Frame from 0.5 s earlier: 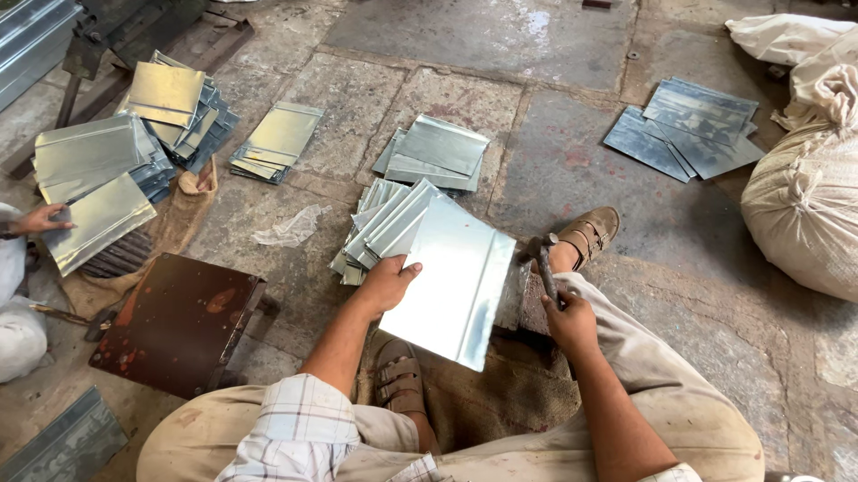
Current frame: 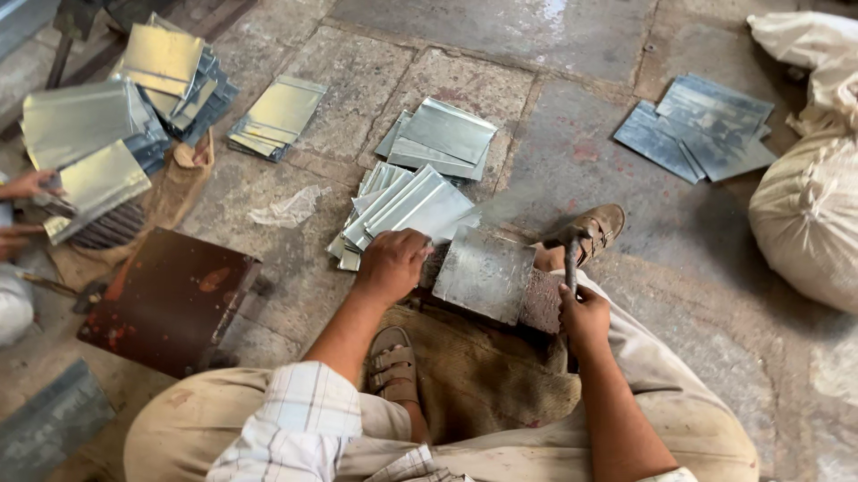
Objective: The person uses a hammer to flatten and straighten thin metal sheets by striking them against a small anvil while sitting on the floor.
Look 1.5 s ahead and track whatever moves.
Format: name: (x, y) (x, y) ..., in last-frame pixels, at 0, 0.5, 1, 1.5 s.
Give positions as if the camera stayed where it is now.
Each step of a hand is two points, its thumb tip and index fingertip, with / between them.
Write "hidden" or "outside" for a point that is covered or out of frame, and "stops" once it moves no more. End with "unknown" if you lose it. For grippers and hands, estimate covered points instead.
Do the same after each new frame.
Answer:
hammer: (571, 274) (581, 261) (686, 290) (537, 258)
silver metal sheet with a ridge: (459, 228) (459, 278) (446, 260) (434, 257)
left hand: (423, 252)/(421, 249) (419, 277)/(411, 298) (411, 254)/(396, 264) (410, 255)/(384, 267)
right hand: (562, 286)/(560, 293) (571, 279)/(568, 279) (619, 303)/(632, 280) (540, 297)/(542, 285)

